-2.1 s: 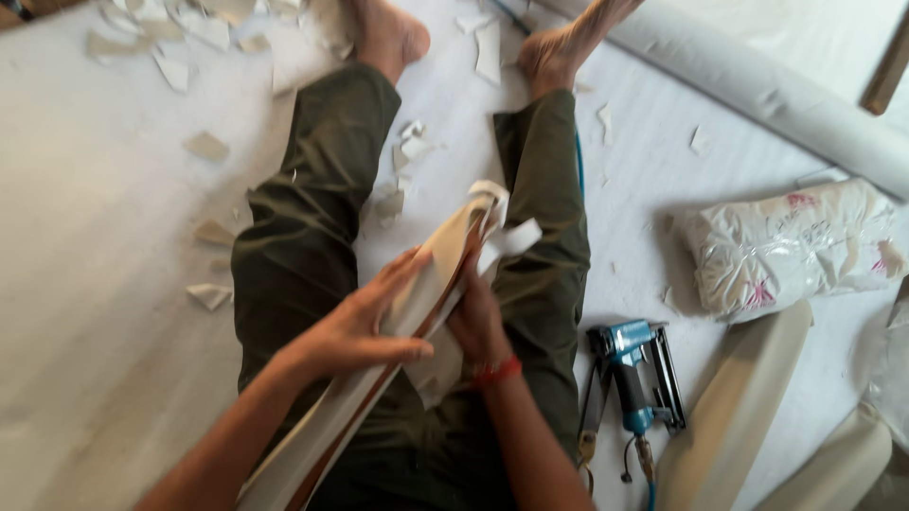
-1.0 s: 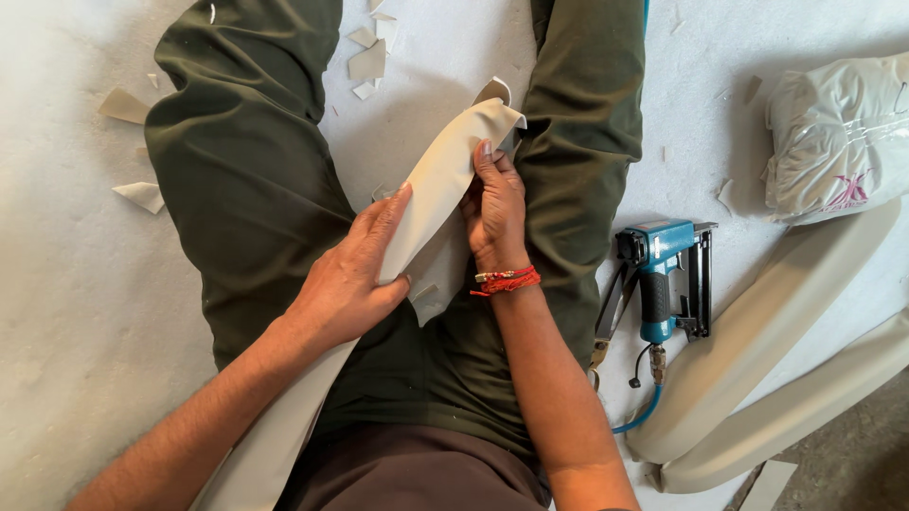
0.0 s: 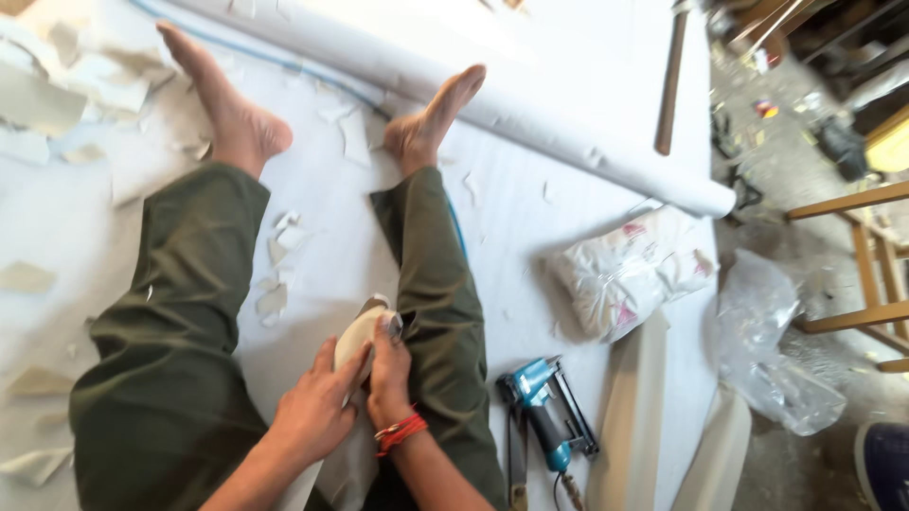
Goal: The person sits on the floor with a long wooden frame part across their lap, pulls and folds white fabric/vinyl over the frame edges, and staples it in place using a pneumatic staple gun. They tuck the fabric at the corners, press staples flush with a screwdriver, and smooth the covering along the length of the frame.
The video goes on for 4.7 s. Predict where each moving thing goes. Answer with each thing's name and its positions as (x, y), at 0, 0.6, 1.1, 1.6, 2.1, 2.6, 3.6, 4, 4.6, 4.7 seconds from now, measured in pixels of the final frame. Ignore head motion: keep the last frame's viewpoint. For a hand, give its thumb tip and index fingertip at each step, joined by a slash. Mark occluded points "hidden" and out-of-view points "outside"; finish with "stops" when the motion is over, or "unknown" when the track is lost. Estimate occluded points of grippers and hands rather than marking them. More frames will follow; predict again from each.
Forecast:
long wooden frame part covered in white vinyl: (324, 440) (352, 358) (357, 346) (355, 345) (308, 498) outside (283, 464) (280, 483) (263, 504) outside
left hand: (350, 406)/(369, 337) (349, 410)/(367, 345) (350, 410)/(365, 344) (349, 409)/(366, 346) (357, 414)/(365, 352) (356, 393)/(347, 325) (376, 307)/(363, 271) (370, 324)/(364, 282) (357, 329)/(345, 282) (339, 367)/(326, 317)
right hand: (386, 322)/(366, 328) (385, 322)/(364, 329) (387, 322)/(366, 329) (390, 325)/(366, 326) (379, 323)/(362, 330) (385, 292)/(366, 302) (378, 299)/(355, 307) (381, 308)/(353, 312) (368, 327)/(341, 344) (371, 328)/(341, 344)

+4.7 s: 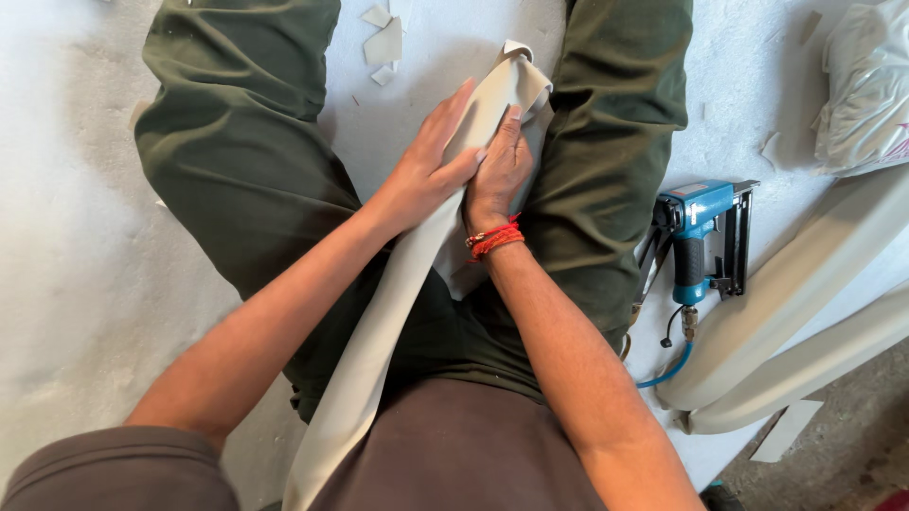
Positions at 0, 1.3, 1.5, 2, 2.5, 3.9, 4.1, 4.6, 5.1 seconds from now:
long wooden frame part covered in white vinyl: (398, 284) (402, 281) (400, 285) (393, 295) (394, 286) (422, 410) (446, 383) (453, 386) (462, 376)
blue pneumatic staple gun: (703, 238) (703, 238) (703, 238) (703, 238) (703, 238) (703, 238) (703, 238) (712, 228) (668, 342)
left hand: (480, 152)/(467, 77) (496, 123)/(489, 63) (496, 137)/(482, 70) (480, 136)/(477, 62) (488, 56)/(492, 58) (541, 312)/(556, 246) (547, 306)/(568, 235) (557, 309)/(582, 232) (573, 298)/(584, 228)
right hand: (523, 101)/(479, 117) (522, 110)/(482, 115) (523, 107)/(485, 132) (491, 98)/(474, 138) (495, 113)/(472, 138) (547, 305)/(522, 306) (579, 325)/(560, 316) (683, 255)/(755, 209) (637, 385)/(638, 368)

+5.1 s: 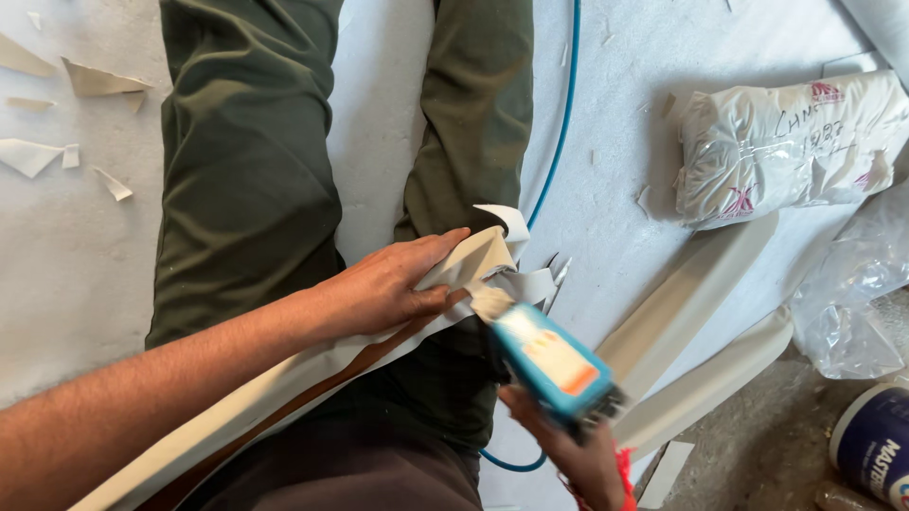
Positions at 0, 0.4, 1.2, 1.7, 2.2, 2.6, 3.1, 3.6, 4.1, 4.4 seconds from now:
long wooden frame part covered in white vinyl: (320, 376) (312, 372) (326, 361) (390, 348) (428, 303) (419, 308) (428, 297) (416, 287) (414, 307) (437, 303)
blue pneumatic staple gun: (547, 362) (513, 359) (601, 335) (556, 318) stops
left hand: (450, 297)/(468, 232) (441, 299)/(468, 226) (425, 277)/(454, 211) (454, 300)/(493, 237) (438, 296)/(471, 237) (439, 290)/(491, 227) (440, 293)/(488, 228) (451, 271)/(490, 215) (441, 291)/(491, 247) (444, 300)/(487, 234)
right hand: (515, 405)/(518, 389) (482, 390)/(493, 377) (572, 343)/(577, 351) (567, 335)/(555, 326) (482, 271)/(465, 260) (478, 276)/(467, 263) (487, 269)/(467, 285) (485, 275)/(474, 296) (492, 267)/(476, 294) (492, 274)/(485, 283)

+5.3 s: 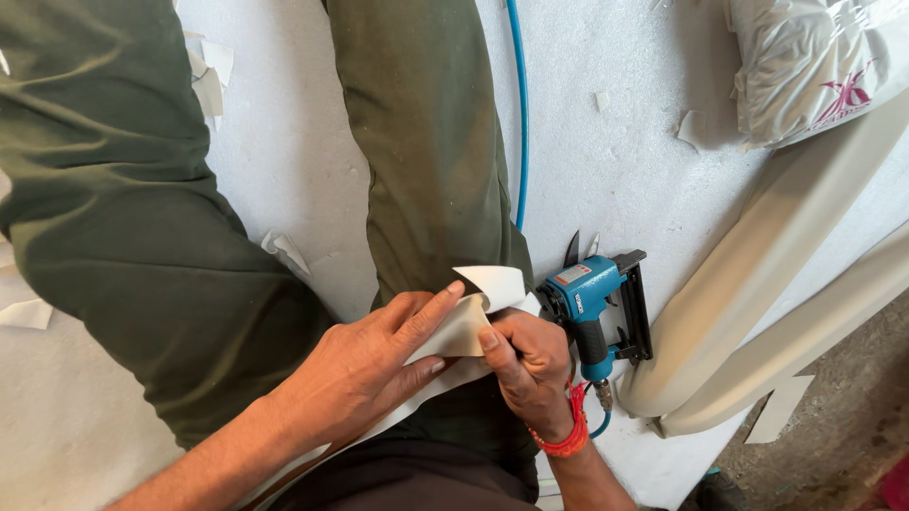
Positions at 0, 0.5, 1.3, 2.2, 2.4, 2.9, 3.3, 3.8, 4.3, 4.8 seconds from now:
long wooden frame part covered in white vinyl: (405, 390) (427, 377) (443, 367) (446, 358) (451, 354) (431, 380) (426, 383) (469, 272) (487, 248) (449, 329)
blue pneumatic staple gun: (596, 309) (596, 309) (602, 306) (600, 398) (601, 400) (628, 300) (588, 289) stops
left hand: (437, 371)/(455, 289) (445, 375)/(495, 317) (431, 349)/(510, 306) (432, 348)/(508, 306) (430, 346)/(510, 309) (431, 347)/(505, 309) (438, 366)/(467, 302) (499, 265)/(470, 239) unknown
right hand: (483, 328)/(485, 343) (491, 328)/(494, 336) (598, 318)/(625, 300) (552, 445)/(567, 441) (552, 443)/(570, 443) (594, 325)/(628, 299) (512, 346)/(522, 328) (460, 297)/(476, 306) unknown

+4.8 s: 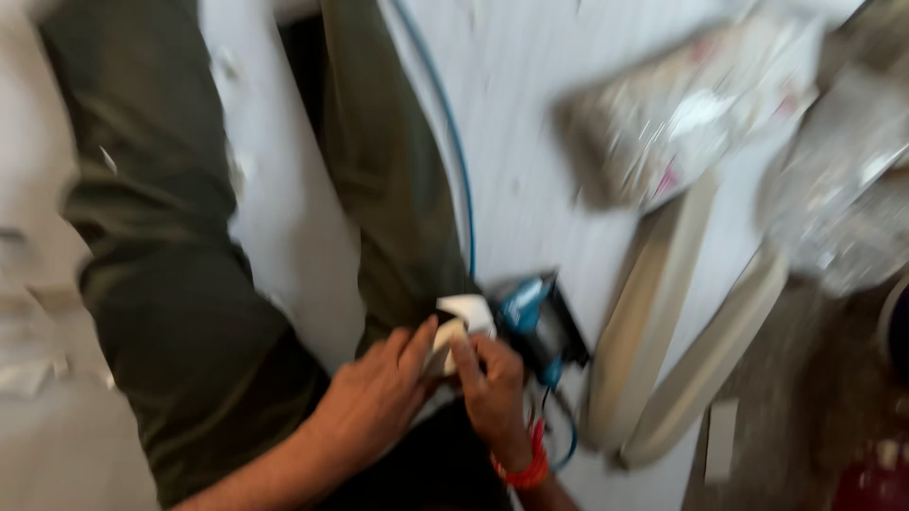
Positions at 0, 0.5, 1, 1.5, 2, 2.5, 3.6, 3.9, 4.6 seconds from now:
long wooden frame part covered in white vinyl: (433, 362) (412, 393) (405, 408) (411, 403) (431, 386) (435, 392) (399, 404) (360, 452) (340, 449)
blue pneumatic staple gun: (540, 326) (540, 326) (540, 326) (540, 326) (540, 326) (617, 348) (570, 426) (586, 434) (519, 428)
left hand: (430, 390)/(426, 319) (419, 396)/(415, 332) (420, 398)/(438, 340) (410, 399)/(457, 356) (418, 388)/(478, 342) (417, 380)/(478, 340) (427, 383)/(475, 339) (429, 395)/(420, 305) (466, 329)/(487, 320)
right hand: (459, 343)/(459, 368) (439, 355)/(446, 385) (450, 365)/(457, 392) (458, 364)/(456, 377) (530, 360)/(558, 337) (586, 378)/(590, 375) (546, 462)/(554, 452) (556, 468)/(563, 453) (507, 467)/(523, 456)

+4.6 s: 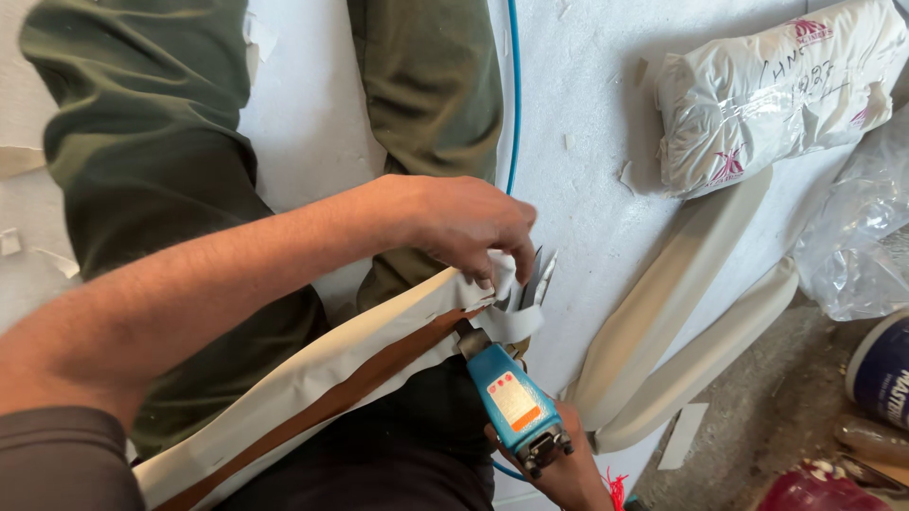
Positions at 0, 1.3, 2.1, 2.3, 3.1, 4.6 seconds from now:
long wooden frame part covered in white vinyl: (324, 390) (304, 404) (282, 402) (284, 379) (276, 313) (279, 260)
blue pneumatic staple gun: (511, 397) (530, 409) (588, 313) (559, 283) (554, 302) (554, 302)
left hand: (480, 286)/(504, 280) (465, 311)/(479, 297) (384, 331)/(394, 238) (314, 385)/(338, 282) (305, 236)/(288, 140) (366, 56)/outside
right hand: (490, 433)/(507, 424) (528, 414)/(520, 428) (558, 330)/(580, 322) (537, 308)/(586, 278) (372, 132)/(343, 132) (373, 86)/(333, 94)

